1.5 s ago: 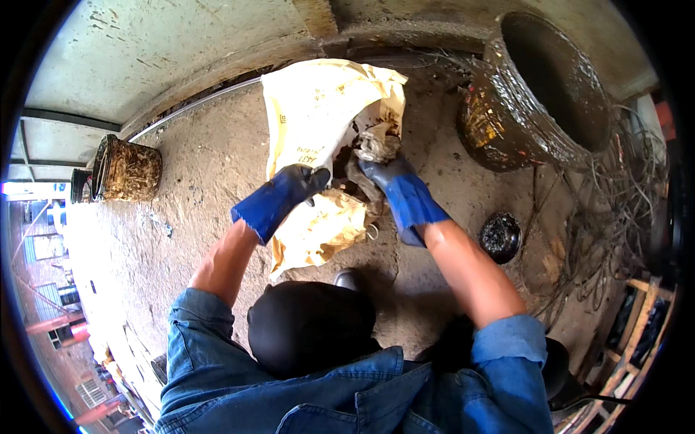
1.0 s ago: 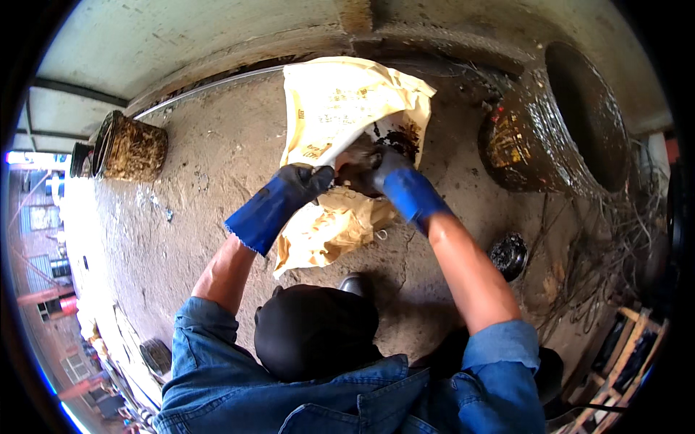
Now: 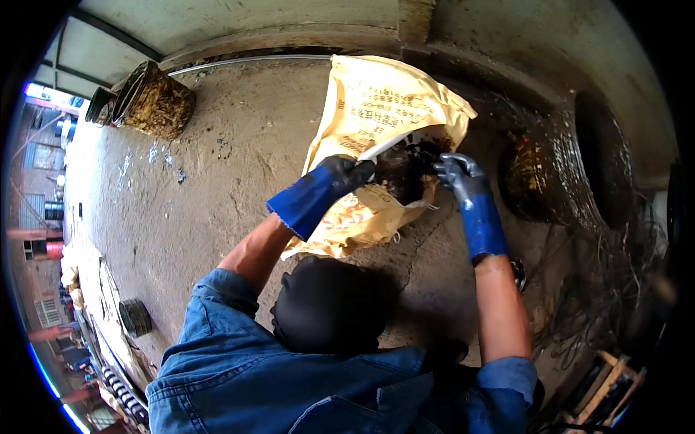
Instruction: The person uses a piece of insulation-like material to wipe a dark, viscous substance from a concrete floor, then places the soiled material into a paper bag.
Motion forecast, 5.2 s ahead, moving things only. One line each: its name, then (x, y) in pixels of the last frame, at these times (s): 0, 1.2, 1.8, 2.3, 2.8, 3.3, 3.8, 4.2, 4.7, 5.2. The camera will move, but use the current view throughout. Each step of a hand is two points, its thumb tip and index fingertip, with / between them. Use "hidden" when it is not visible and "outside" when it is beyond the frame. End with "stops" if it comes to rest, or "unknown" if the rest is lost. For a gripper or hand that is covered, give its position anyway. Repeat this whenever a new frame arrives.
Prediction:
tan printed paper bag: (375, 146) (290, 168) (264, 242) (268, 255) (286, 229) stops
crumpled soiled wiping wad: hidden (500, 175) (499, 145) (446, 153) (396, 176) (371, 187) (379, 185) (331, 131) (358, 164) (432, 144)
left hand: (369, 169)/(360, 181) (281, 207)/(280, 231) (274, 269)/(283, 286) (268, 282)/(273, 294) (254, 271)/(249, 270) (302, 186)/(281, 176) (294, 196)/(274, 191) (275, 235)/(256, 232) (283, 206)/(267, 198) (315, 72)/(305, 81)
right hand: (446, 161)/(443, 156) (558, 191)/(531, 168) (544, 116)/(512, 118) (469, 141)/(458, 132) (395, 163)/(393, 155) (379, 186)/(372, 183) (382, 190)/(373, 188) (338, 134)/(330, 129) (362, 158)/(352, 154) (442, 139)/(431, 135)

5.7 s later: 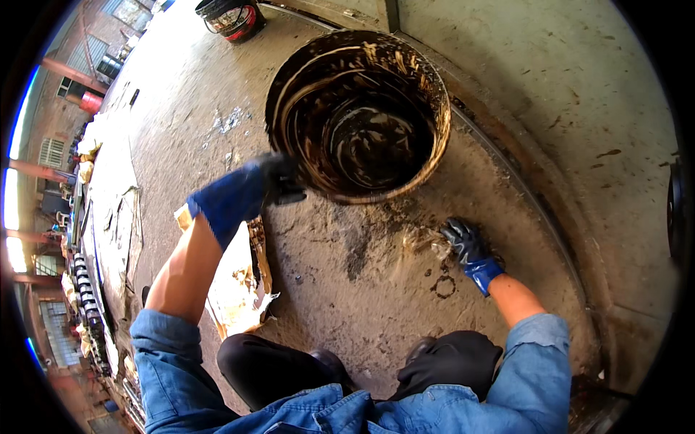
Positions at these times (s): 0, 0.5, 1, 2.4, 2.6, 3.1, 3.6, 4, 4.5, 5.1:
crumpled soiled wiping wad: (437, 241) (430, 244) (486, 206) (495, 243) (407, 266) (527, 292) (569, 359) (569, 328) (559, 309) (488, 269)
tar-stained yellowish bucket: (358, 117) (356, 155) (239, 152) (210, 173) (209, 159) (263, 156) (253, 163) (263, 174) (328, 209) (302, 193)
left hand: (293, 157)/(304, 165) (301, 223)/(315, 214) (183, 237)/(198, 221) (164, 246)/(178, 230) (167, 236)/(181, 217) (192, 215)/(207, 196) (187, 219)/(196, 203) (187, 227)/(200, 207) (226, 234)/(242, 228) (291, 205)/(302, 210)
right hand: (453, 239)/(444, 229) (444, 249)/(432, 235) (474, 213)/(473, 203) (493, 248)/(484, 243) (415, 272)/(412, 262) (537, 303)/(541, 293) (562, 356)/(562, 355) (563, 323)/(567, 322) (557, 310)/(567, 309) (489, 277)/(499, 258)

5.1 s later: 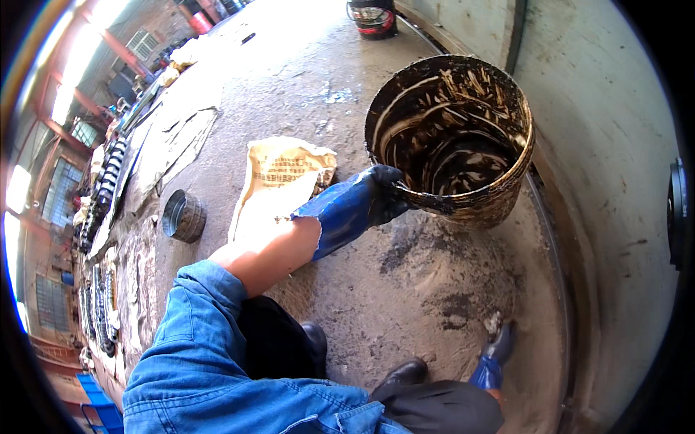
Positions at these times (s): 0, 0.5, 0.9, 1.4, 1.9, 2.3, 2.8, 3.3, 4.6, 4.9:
crumpled soiled wiping wad: (495, 325) (477, 225) (477, 218) (483, 228) (432, 152) (433, 143) (423, 138) (424, 141) (369, 105) (307, 140)
tar-stained yellowish bucket: (451, 141) (327, 19) (258, 38) (255, 70) (281, 78) stops
left hand: (394, 169)/(401, 177) (266, 70)/(282, 71) (236, 76)/(244, 71) (249, 89)/(258, 85) (333, 147)/(321, 136) (337, 159)/(329, 148) stops
right hand: (493, 334)/(509, 320) (480, 232)/(485, 236) (480, 233)/(479, 234) (486, 238)/(488, 239) (428, 139)/(423, 139) (435, 127)/(431, 123) (419, 135)/(418, 126) (423, 129)/(421, 126) (368, 108)/(364, 100) (310, 135)/(300, 132)

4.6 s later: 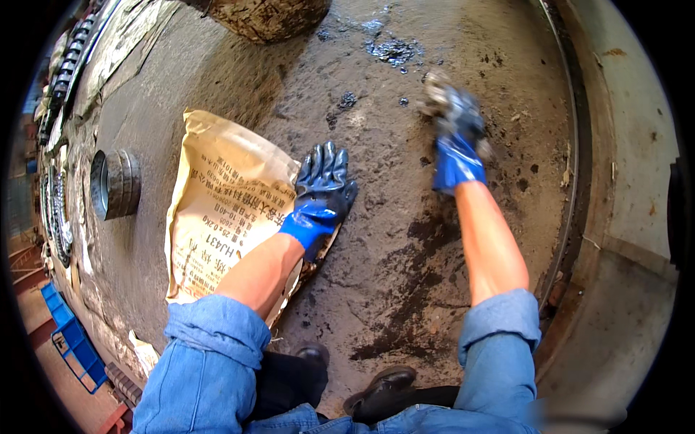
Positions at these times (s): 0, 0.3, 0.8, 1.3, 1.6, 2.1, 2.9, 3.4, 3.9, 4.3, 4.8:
crumpled soiled wiping wad: (441, 100) (304, 120) (444, 45) (345, 108) (428, 109) (413, 104) (361, 69) (404, 35) (505, 63) (502, 75) (509, 160)
right hand: (437, 105)/(438, 87) (312, 111)/(296, 99) (439, 34)/(442, 33) (364, 112)/(351, 102) (443, 104)/(441, 80) (426, 94)/(428, 82) (365, 84)/(352, 68) (426, 39)/(417, 27) (498, 53)/(490, 61) (518, 98)/(509, 78) (518, 182)/(515, 164)

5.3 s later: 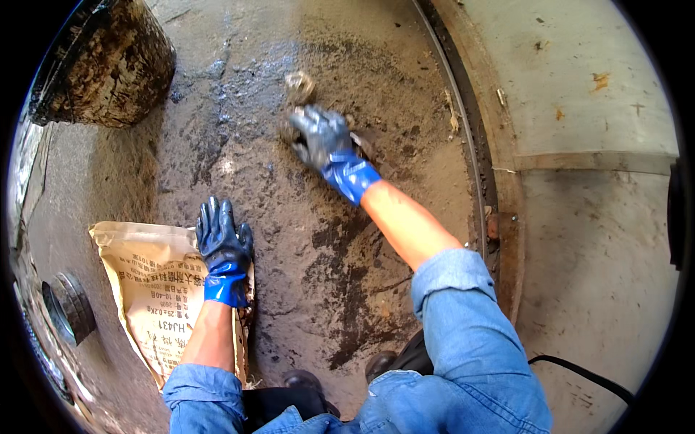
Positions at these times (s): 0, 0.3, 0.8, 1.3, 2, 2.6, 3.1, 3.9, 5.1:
tan printed paper bag: (168, 302) (168, 302) (168, 302) (168, 302) (168, 302) (168, 302) (168, 302) (168, 302) (183, 289)
crumpled soiled wiping wad: (301, 109) (336, 108) (311, 192) (339, 330) (359, 188) (368, 352) (392, 214) (358, 251) (394, 254)
left hand: (241, 227)/(225, 203) (245, 226)/(227, 202) (242, 219)/(225, 197) (247, 241)/(229, 210) (214, 375)/(172, 354) (214, 344)/(177, 317) (204, 373)/(166, 355) (228, 359)/(186, 341) (183, 354)/(177, 352)
right hand: (303, 132)/(299, 113) (351, 120)/(349, 102) (334, 191)/(309, 186) (347, 329)/(331, 330) (344, 177)/(341, 163) (361, 341)/(352, 336) (383, 219)/(391, 202) (355, 223)/(350, 202) (394, 234)/(391, 217)

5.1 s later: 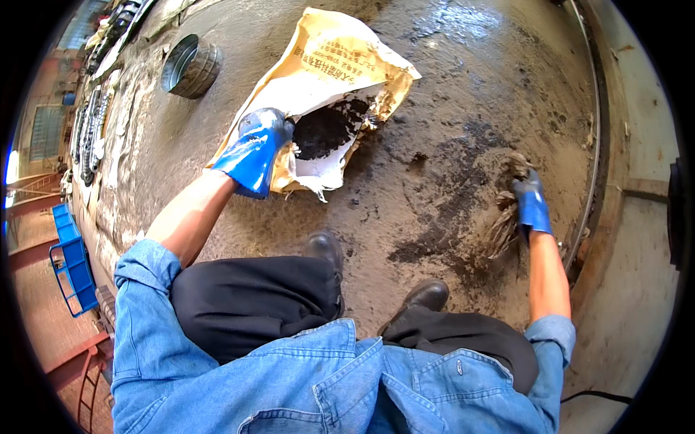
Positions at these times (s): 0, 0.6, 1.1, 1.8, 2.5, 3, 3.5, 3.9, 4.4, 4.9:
tan printed paper bag: (324, 103) (318, 82) (312, 89) (294, 96) (310, 100) (317, 98) (312, 102) (311, 90) (309, 86) (386, 71)
crumpled soiled wiping wad: (508, 195) (314, 149) (315, 169) (317, 142) (332, 126) (320, 118) (320, 124) hidden hidden hidden
left hand: (287, 125)/(278, 125) (268, 107)/(273, 114) (263, 111)/(269, 117) (250, 123)/(256, 129) (270, 121)/(269, 126) (272, 121)/(272, 125) (270, 125)/(271, 124) (281, 130)/(283, 133) (271, 115)/(270, 112) (314, 69)/(303, 72)
right hand: (516, 180)/(519, 168) (325, 93)/(324, 101) (342, 129)/(338, 129) (354, 157)/(368, 167) (421, 138)/(436, 139) (326, 117)/(332, 112) (348, 177)/(360, 166) (327, 128)/(316, 113) (362, 108)/(364, 101) (440, 93)/(437, 92)

